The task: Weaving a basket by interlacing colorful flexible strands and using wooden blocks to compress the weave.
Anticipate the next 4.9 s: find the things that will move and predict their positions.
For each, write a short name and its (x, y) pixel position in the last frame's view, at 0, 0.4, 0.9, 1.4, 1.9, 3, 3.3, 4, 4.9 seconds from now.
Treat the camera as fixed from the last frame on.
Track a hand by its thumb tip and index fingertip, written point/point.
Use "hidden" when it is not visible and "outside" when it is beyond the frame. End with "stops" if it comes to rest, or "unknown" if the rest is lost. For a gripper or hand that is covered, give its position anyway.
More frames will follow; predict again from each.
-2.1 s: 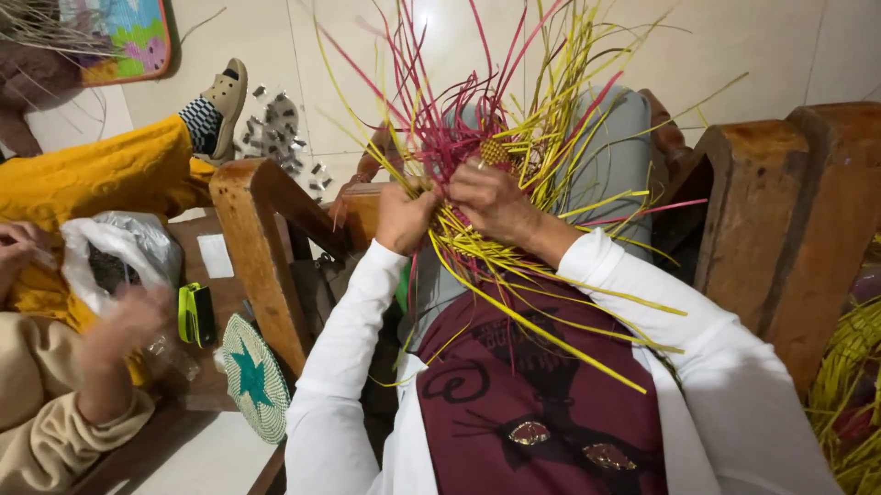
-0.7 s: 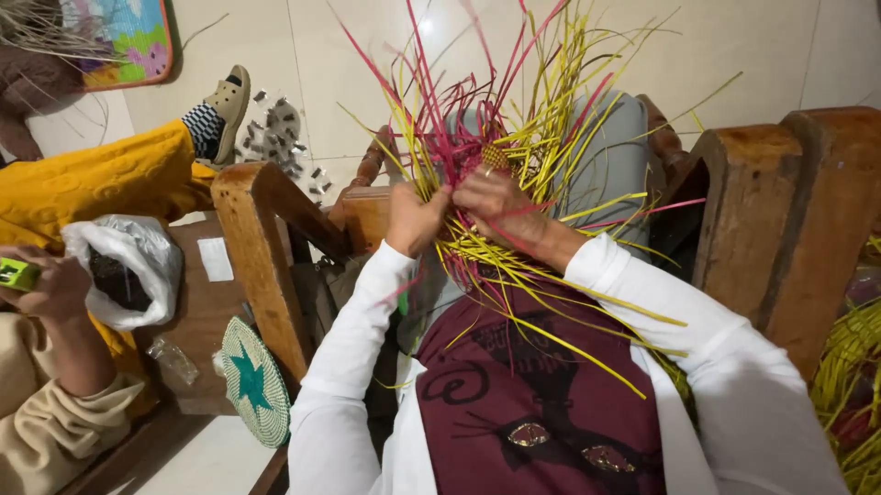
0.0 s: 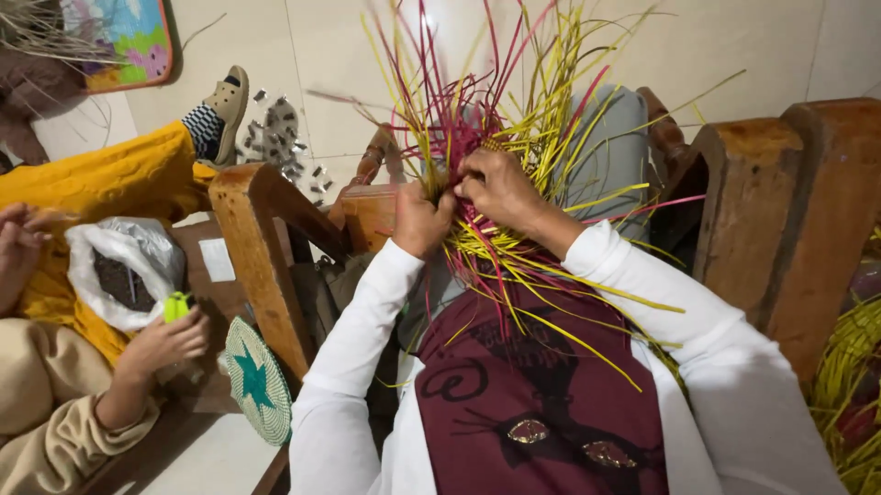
left hand: (448, 193)/(456, 184) (448, 191)/(440, 196) (435, 197)/(436, 201) (429, 204)/(430, 206) (438, 205)/(435, 207) (439, 195)/(440, 199) (416, 209)/(415, 212) (421, 218)/(424, 215) (427, 214)/(434, 208)
right hand: (462, 184)/(460, 182) (464, 219)/(458, 232) (463, 212)/(461, 207) (456, 213)/(455, 204) (436, 191)/(433, 191) (450, 206)/(442, 199) (463, 225)/(455, 213) (446, 215)/(433, 212) (440, 200)/(438, 205)

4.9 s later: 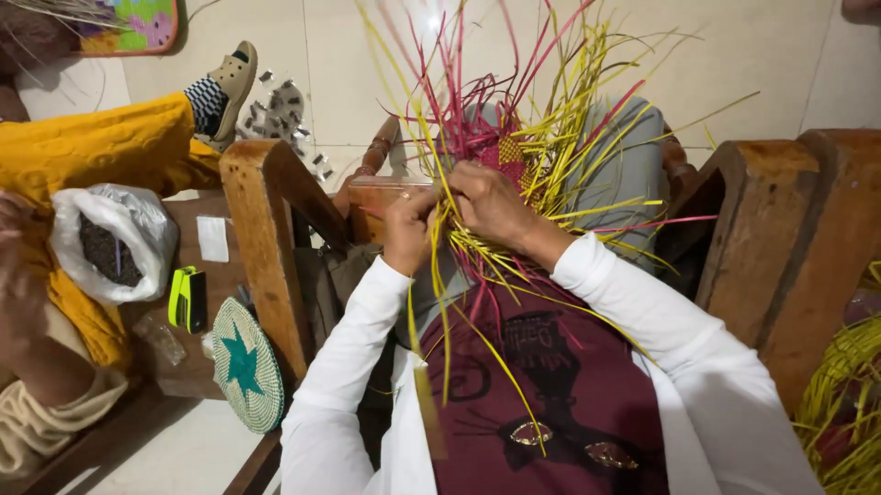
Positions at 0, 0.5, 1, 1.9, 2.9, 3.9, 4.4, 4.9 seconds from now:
left hand: (440, 207)/(448, 203) (448, 209)/(446, 213) (438, 201)/(441, 204) (455, 204)/(456, 198) (466, 183)/(458, 175) (460, 180)/(460, 185) (465, 194)/(463, 190) (464, 177)/(466, 179)
right hand: (455, 195)/(453, 199) (443, 186)/(451, 193) (460, 209)/(448, 210) (461, 191)/(459, 192) (476, 183)/(469, 170) (478, 196)/(476, 187) (452, 175)/(448, 165) (470, 193)/(466, 193)

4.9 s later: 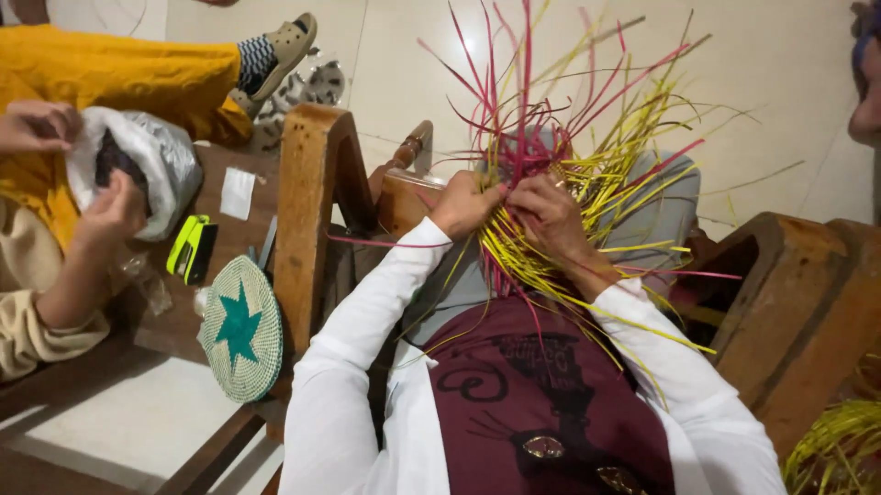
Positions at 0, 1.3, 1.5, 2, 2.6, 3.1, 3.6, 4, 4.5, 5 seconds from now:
left hand: (503, 192)/(501, 195) (519, 193)/(513, 183) (512, 197)/(515, 189) (522, 190)/(520, 184) (489, 206)/(488, 208) (476, 215)/(471, 217) (476, 212)/(479, 207) (480, 211)/(486, 208) stops
right hand: (510, 206)/(508, 205) (519, 195)/(523, 188) (524, 195)/(523, 191) (522, 219)/(502, 223) (508, 220)/(510, 210) (501, 224)/(495, 200) (478, 215)/(482, 204) (490, 204)/(485, 204) (487, 204)/(488, 203) (501, 200)/(497, 200)

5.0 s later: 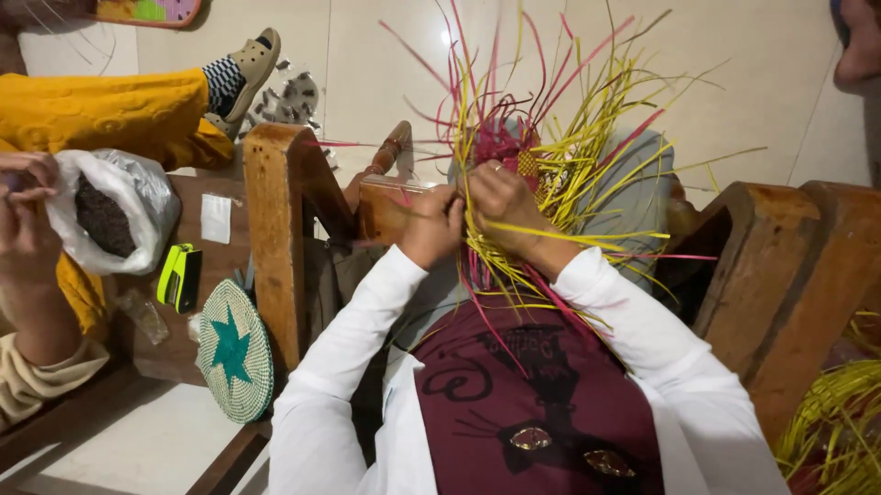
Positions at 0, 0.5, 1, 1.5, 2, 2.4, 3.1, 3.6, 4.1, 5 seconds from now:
left hand: (461, 202)/(464, 203) (456, 197)/(459, 202) (458, 197)/(461, 198) (465, 200)/(468, 199) (468, 195)/(467, 200) (481, 193)/(476, 186) (490, 191)/(476, 190) (483, 195)/(485, 185) (484, 188)/(483, 187) (475, 188)/(475, 191)
right hand: (475, 193)/(470, 194) (478, 198)/(477, 204) (474, 196)/(472, 200) (484, 184)/(477, 183) (485, 206)/(487, 209) (476, 207)/(490, 201) (492, 214)/(496, 204) (492, 199)/(485, 182) (475, 212)/(476, 206) (493, 210)/(482, 183)

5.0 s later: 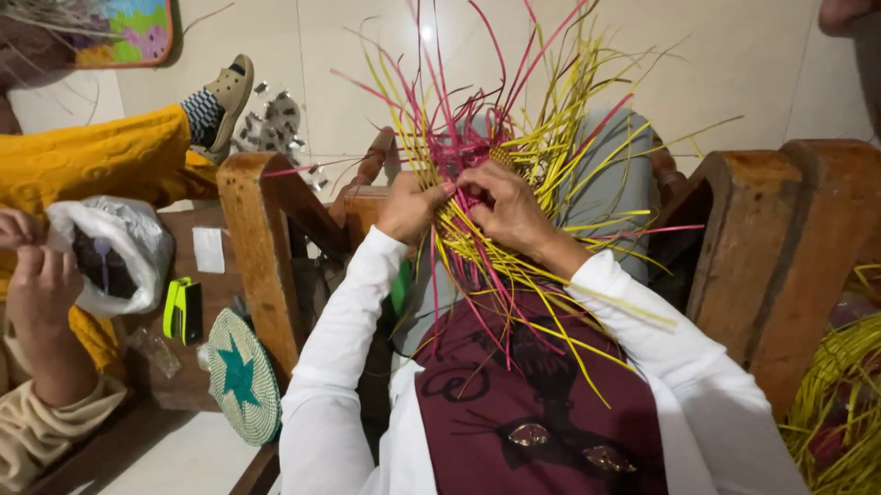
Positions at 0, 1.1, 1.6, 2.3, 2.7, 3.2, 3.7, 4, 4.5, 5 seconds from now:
right hand: (473, 209)/(457, 184) (460, 197)/(455, 200) (468, 183)/(467, 177) (471, 220)/(468, 220) (472, 211)/(466, 213) (465, 144)/(461, 151) (467, 207)/(483, 212) (477, 231)/(474, 234) (477, 231)/(469, 231) (462, 209)/(474, 208)

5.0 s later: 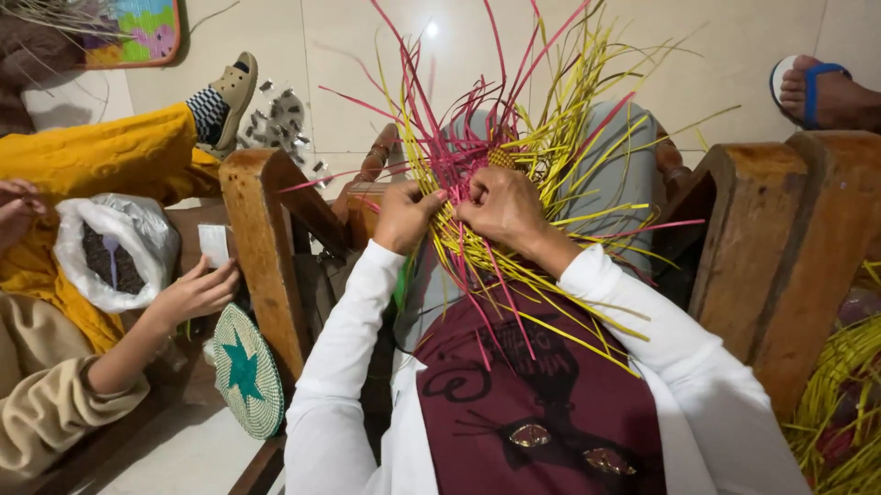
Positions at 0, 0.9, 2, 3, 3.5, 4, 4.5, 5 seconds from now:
left hand: (444, 195)/(440, 199) (426, 207)/(428, 201) (428, 203)/(436, 207) (438, 201)/(444, 198) (435, 200)/(441, 198) (446, 199)/(451, 202) (441, 198)/(441, 195) (450, 193)/(451, 191)
right hand: (464, 204)/(476, 203) (458, 211)/(430, 194) (453, 208)/(449, 214) (450, 212)/(446, 204) (443, 198)/(438, 184) (447, 182)/(452, 188) (451, 196)/(449, 188) (456, 189)/(455, 193)

